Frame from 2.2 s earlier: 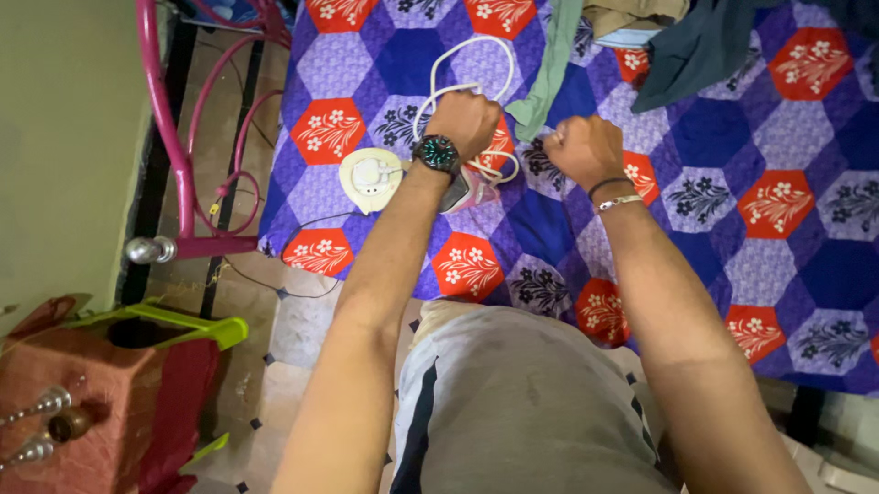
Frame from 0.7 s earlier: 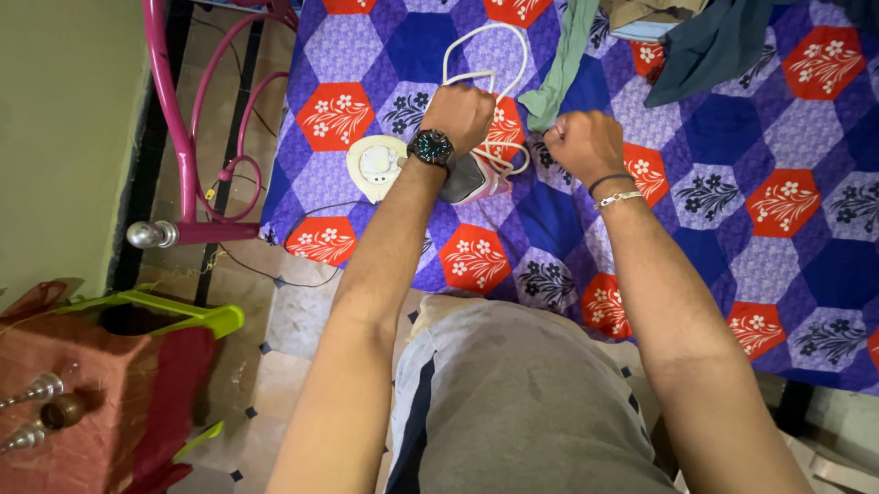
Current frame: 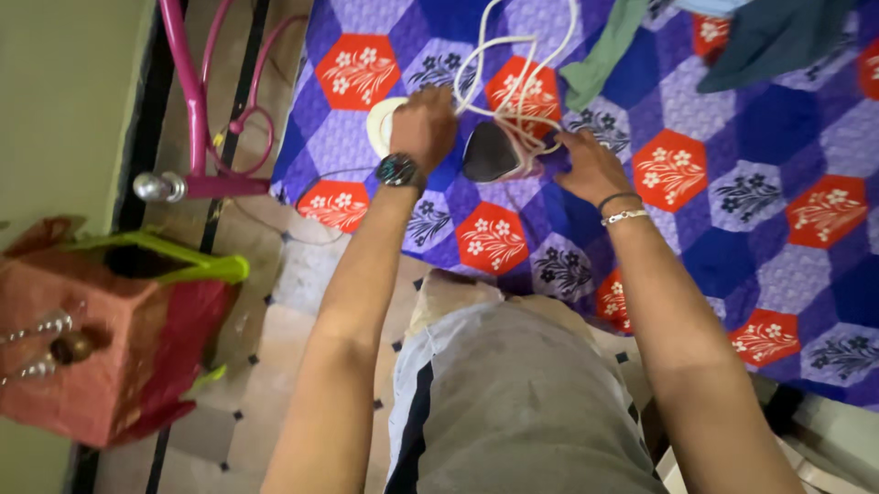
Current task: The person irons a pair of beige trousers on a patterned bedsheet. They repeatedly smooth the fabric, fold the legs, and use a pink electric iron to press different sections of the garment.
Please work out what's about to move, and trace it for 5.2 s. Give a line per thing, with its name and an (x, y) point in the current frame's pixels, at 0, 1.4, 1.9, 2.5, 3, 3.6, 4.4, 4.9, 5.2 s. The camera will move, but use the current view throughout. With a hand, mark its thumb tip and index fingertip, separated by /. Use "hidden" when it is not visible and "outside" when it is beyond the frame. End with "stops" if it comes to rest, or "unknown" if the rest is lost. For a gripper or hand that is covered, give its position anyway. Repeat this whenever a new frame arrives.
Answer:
pink electric iron: (500, 152) (631, 139) (717, 75) outside outside outside outside outside outside
beige trousers: outside outside outside outside outside outside (876, 103) (839, 162) (809, 186)
left hand: (443, 106)/(444, 104) (591, 210)/(591, 197) (649, 192)/(639, 156) (679, 75)/(671, 61) (703, 12)/(694, 6) outside outside (556, 18)/outside (558, 49)/(532, 27)
right hand: (557, 177)/(559, 139) (608, 164)/(619, 155) (658, 130)/(656, 128) (764, 34)/(765, 33) outside outside unknown

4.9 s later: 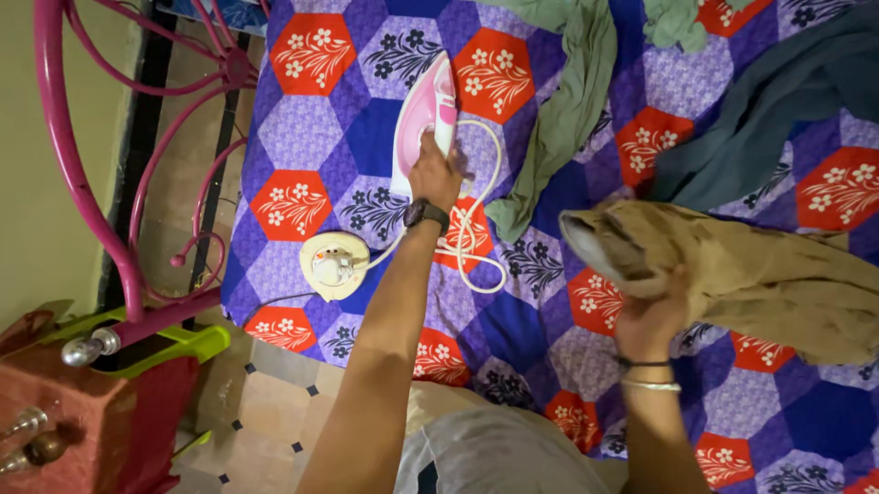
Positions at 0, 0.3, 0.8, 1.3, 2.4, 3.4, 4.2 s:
pink electric iron: (426, 129) (421, 160) (394, 264) (390, 268) (386, 279) (478, 267) (468, 272)
beige trousers: (742, 281) (721, 292) (636, 252) stops
left hand: (454, 150)/(430, 128) (449, 192)/(421, 173) (455, 306)/(432, 280) (337, 325)/(309, 322) (294, 305)/(291, 304) (450, 255)/(439, 227) (423, 299)/(415, 272)
right hand: (690, 262)/(678, 247) (638, 286)/(626, 274) (414, 271)/(433, 239) (408, 265)/(415, 240) (411, 280)/(417, 258) (506, 274)/(522, 255) (467, 281)/(477, 258)

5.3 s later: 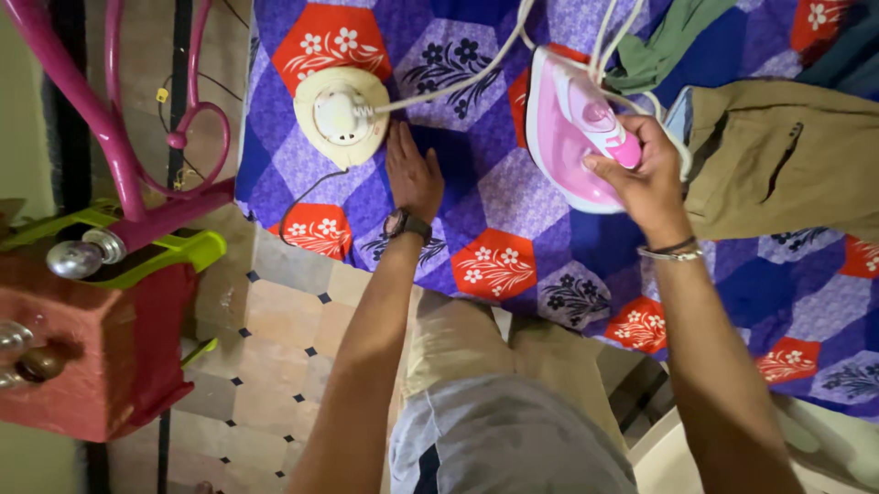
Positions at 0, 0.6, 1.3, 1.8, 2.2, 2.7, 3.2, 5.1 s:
pink electric iron: (580, 134) (550, 75) outside stops
beige trousers: (790, 158) (790, 158) (790, 158) (773, 172) (752, 189) (701, 236) (609, 213) (500, 123)
left hand: (432, 153)/(403, 125) (475, 237)/(469, 215) (483, 230)/(485, 198) (512, 232)/(512, 203) (588, 282)/(614, 238) (470, 237)/(500, 219) (406, 232)/(383, 218) (457, 126)/(441, 81)
right hand: (583, 160)/(609, 125) (557, 124)/(569, 78) (545, 129)/(559, 96) (663, 122)/(679, 86) (614, 286)/(645, 267) (491, 341)/(509, 320) (675, 263)/(687, 256) (705, 223)/(728, 210)

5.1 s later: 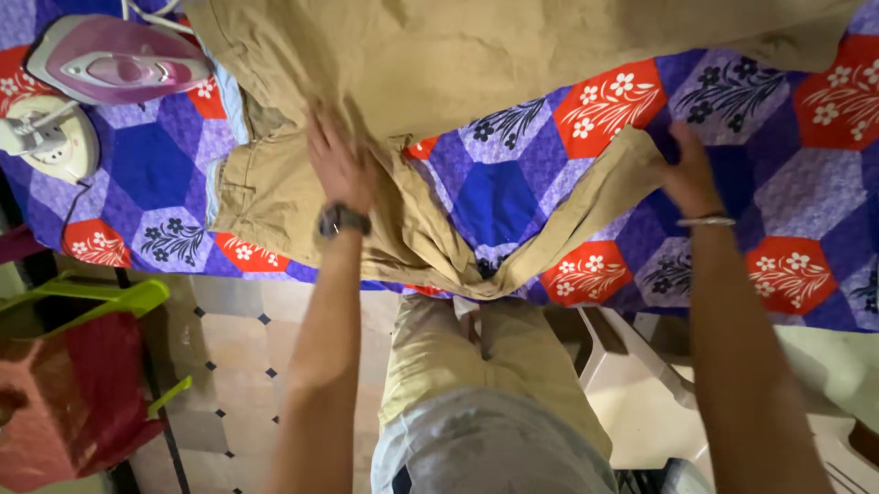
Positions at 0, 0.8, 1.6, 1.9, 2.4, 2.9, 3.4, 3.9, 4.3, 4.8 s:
beige trousers: (405, 123) (402, 142) (416, 145) (414, 133) (418, 144) (425, 142) (421, 142) (409, 138) stops
left hand: (359, 141)/(323, 105) (354, 220)/(307, 208) (417, 139)/(428, 121) (390, 116)/(385, 95) (555, 168)/(570, 134) (654, 164)/(665, 138) (656, 158)/(662, 142) (567, 208)/(565, 161) (392, 212)/(360, 181) (357, 280)/(337, 253)
right hand: (653, 157)/(671, 137) (784, 258)/(784, 257) (696, 282)/(746, 273) (778, 209)/(841, 198) (729, 178)/(760, 175) (764, 187)/(767, 155) (768, 228)/(761, 223) (657, 178)/(689, 153) (506, 207)/(516, 164) (442, 262)/(440, 222)

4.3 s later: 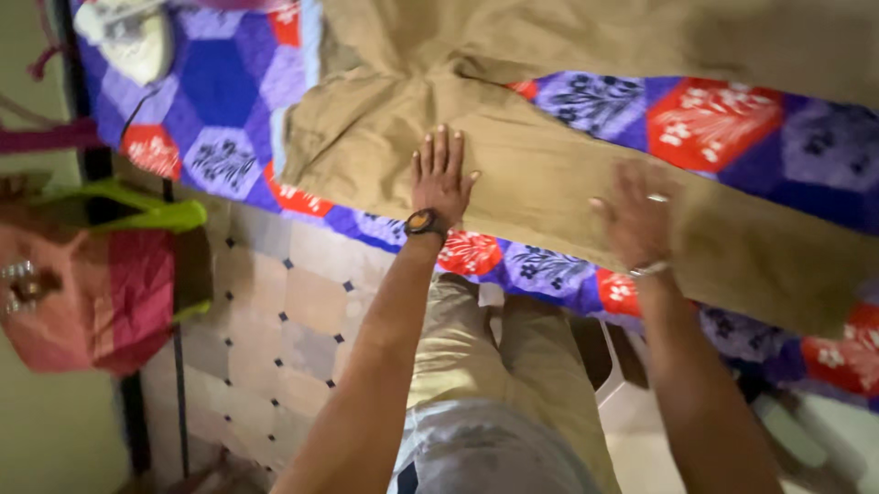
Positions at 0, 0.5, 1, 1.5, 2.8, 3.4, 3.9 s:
pink electric iron: (227, 4) (227, 4) (227, 4) (227, 4) (349, 7) outside outside
beige trousers: (494, 103) (494, 103) (545, 140) (570, 164) (597, 140) stops
left hand: (474, 174)/(455, 133) (414, 231)/(404, 198) (363, 186)/(318, 165) (381, 198)/(365, 183) (449, 168)/(419, 133) (448, 156)/(417, 119) (448, 152)/(421, 125)
right hand: (592, 203)/(619, 164) (506, 239)/(519, 198) (509, 264)/(503, 243) (496, 216)/(504, 178) (421, 64)/(419, 5) outside outside

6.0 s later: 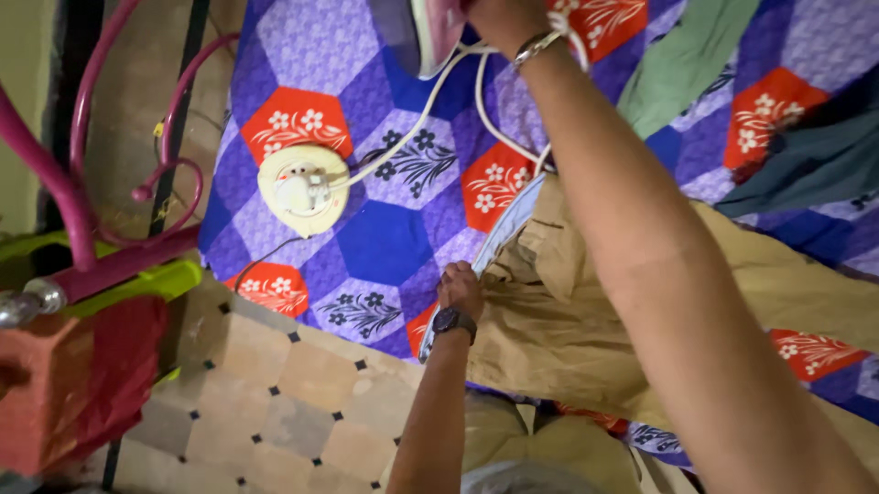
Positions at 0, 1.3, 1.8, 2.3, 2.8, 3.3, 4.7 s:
beige trousers: (604, 316) (604, 316) (632, 335) (621, 374) (605, 366) (636, 360) (594, 336)
left hand: (476, 279)/(466, 269) (467, 277)/(459, 269) (473, 289)/(452, 262) (453, 316)/(432, 296) (441, 310)/(423, 282) (511, 289)/(484, 238) (539, 279)/(548, 269)

